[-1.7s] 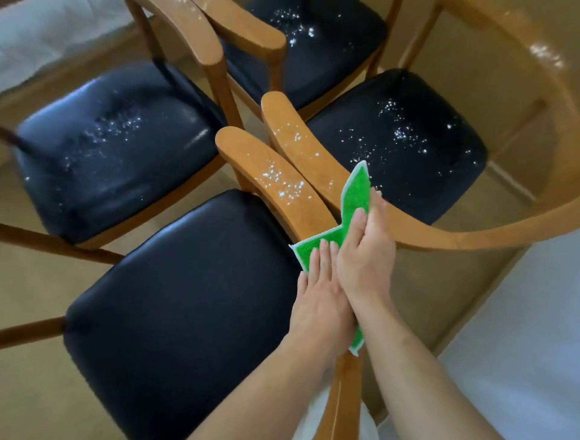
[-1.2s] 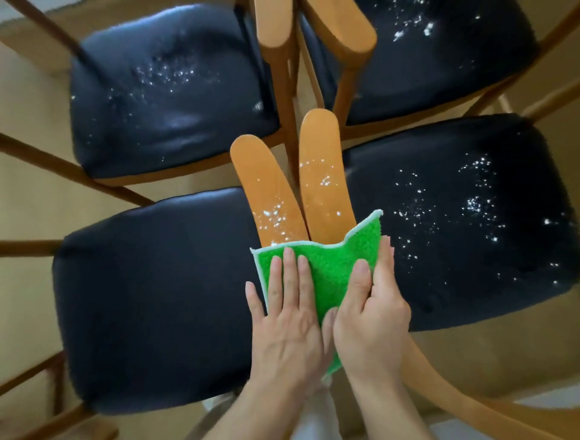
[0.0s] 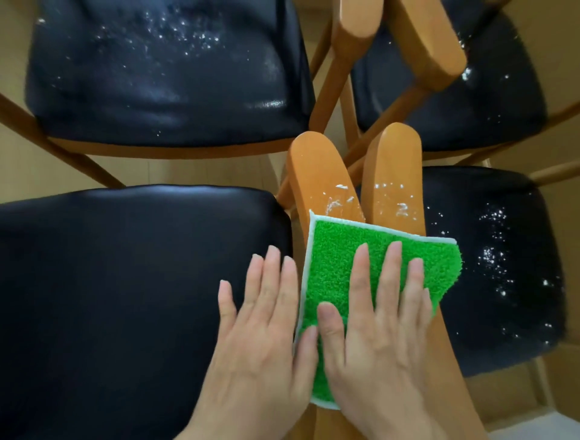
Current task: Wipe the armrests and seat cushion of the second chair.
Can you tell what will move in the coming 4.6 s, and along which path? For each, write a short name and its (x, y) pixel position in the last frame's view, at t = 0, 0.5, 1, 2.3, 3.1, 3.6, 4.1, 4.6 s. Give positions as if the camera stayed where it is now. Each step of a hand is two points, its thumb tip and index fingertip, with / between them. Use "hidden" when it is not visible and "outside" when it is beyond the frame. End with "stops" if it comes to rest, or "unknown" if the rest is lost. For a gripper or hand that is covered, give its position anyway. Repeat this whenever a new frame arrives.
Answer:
green cleaning cloth with white trim: (367, 295) (362, 201) (370, 228) (391, 258) (411, 303) (373, 151) (413, 299) (392, 201)
left hand: (312, 329)/(290, 261) (282, 269)/(265, 215) (280, 293)/(268, 247) (334, 209)/(304, 153) (343, 296)/(304, 252) (346, 284)/(316, 261) (336, 279)/(316, 263) (331, 281)/(317, 271)
right hand: (330, 294)/(364, 248) (322, 172)/(363, 136) (323, 210)/(347, 161) (334, 243)/(351, 191) (390, 310)/(398, 256) (373, 131)/(376, 102) (401, 308)/(392, 255) (376, 212)/(386, 163)

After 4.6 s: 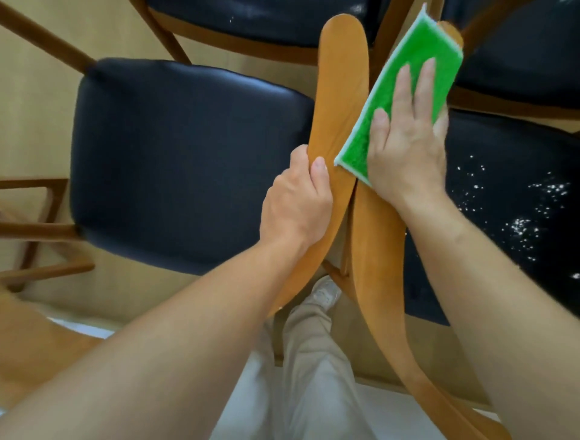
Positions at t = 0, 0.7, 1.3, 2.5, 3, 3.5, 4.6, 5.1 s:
green cleaning cloth with white trim: (403, 104) (404, 131) (387, 205) (395, 286) (444, 399) (435, 400) outside outside
left hand: (318, 153)/(315, 153) (326, 159)/(318, 156) (324, 159)/(322, 165) (413, 167)/(417, 107) (435, 165)/(440, 115) (453, 174)/(452, 124) outside outside
right hand: (381, 109)/(413, 64) (390, 124)/(420, 88) (372, 199)/(402, 170) (366, 267)/(404, 241) (420, 369)/(425, 389) (416, 336)/(399, 361) outside outside

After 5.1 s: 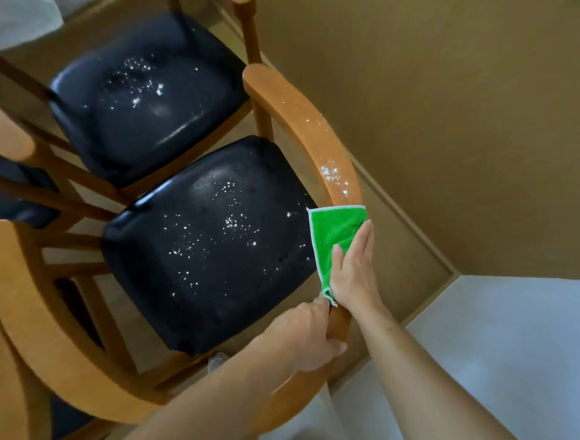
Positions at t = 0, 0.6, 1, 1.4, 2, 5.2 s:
green cleaning cloth with white trim: (337, 247) (316, 157) (328, 170) (287, 117) (320, 153) (247, 84)
left hand: (346, 340)/(331, 310) (368, 241)/(348, 237) (367, 223)/(349, 226) (367, 232)/(338, 222) (365, 226)/(339, 221) unknown
right hand: (337, 243)/(370, 218) (310, 154)/(330, 128) (313, 177)/(326, 147) (289, 106)/(297, 79) (310, 177)/(299, 147) (244, 87)/(238, 56)

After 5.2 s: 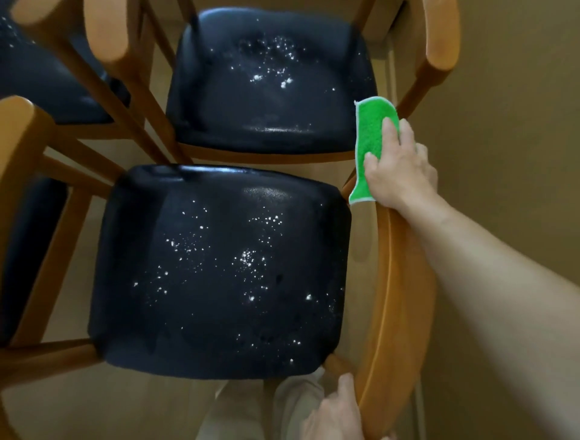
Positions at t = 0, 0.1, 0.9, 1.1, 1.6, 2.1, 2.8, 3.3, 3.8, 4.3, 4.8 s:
green cleaning cloth with white trim: (376, 150) (380, 154) (272, 311) (281, 294) (248, 294) (252, 266) (246, 266) (259, 249) (296, 213) (254, 273) (256, 255)
right hand: (371, 151)/(391, 116) (373, 170)/(387, 129) (297, 260)/(266, 248) (312, 260)/(274, 252) (255, 296)/(231, 274) (274, 269)/(274, 244) (270, 291)/(261, 278) (244, 247)/(264, 225) (263, 208)/(292, 188) (224, 309)/(235, 263) (227, 276)/(245, 244)

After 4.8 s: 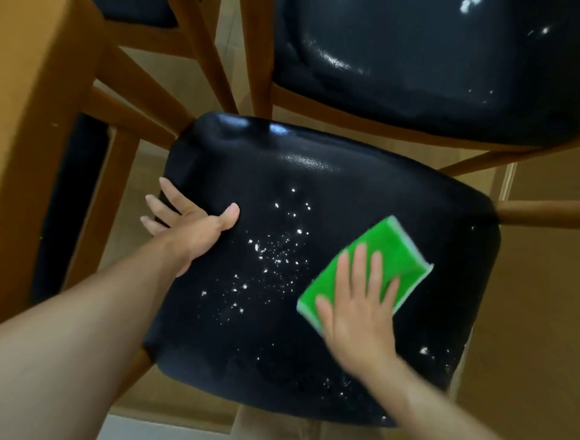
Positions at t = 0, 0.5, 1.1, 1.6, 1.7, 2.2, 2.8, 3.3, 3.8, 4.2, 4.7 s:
green cleaning cloth with white trim: (364, 279) (361, 209) (284, 319) (292, 180) (275, 224) (270, 202) (246, 273) (252, 171) (202, 332) (230, 153) (182, 314)
left hand: (236, 204)/(160, 180) (237, 203)/(160, 180) (239, 204)/(159, 180) (237, 194)/(163, 178) (232, 192)/(164, 179) (213, 173)/(163, 175) (215, 200)/(161, 176) (142, 227)/(154, 224) (99, 236)/(148, 243) (103, 273)/(123, 253) (73, 287)/(107, 268)
right hand: (320, 299)/(346, 256) (314, 210)/(345, 168) (251, 352)/(252, 297) (249, 190)/(270, 150) (236, 249)/(249, 205) (226, 227)/(237, 183) (208, 303)/(217, 254) (207, 188)/(220, 138) (179, 390)/(155, 362) (193, 150)/(202, 110) (163, 376)/(146, 337)

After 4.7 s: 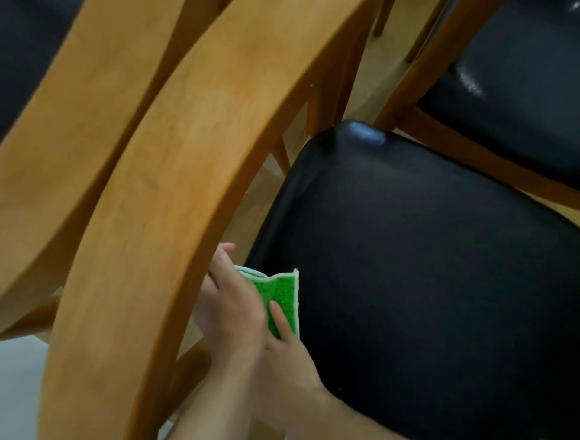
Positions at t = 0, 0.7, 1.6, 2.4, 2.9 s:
green cleaning cloth with white trim: (265, 313) (313, 286) (330, 404) (405, 406) (423, 413)
left hand: (205, 252)/(233, 244) (212, 244)/(244, 242) (255, 299)/(287, 309) (401, 335)/(416, 359) (425, 434)/(463, 404)
right hand: (236, 373)/(225, 325) (266, 316)/(274, 267) outside/(281, 405) outside/(391, 371) outside

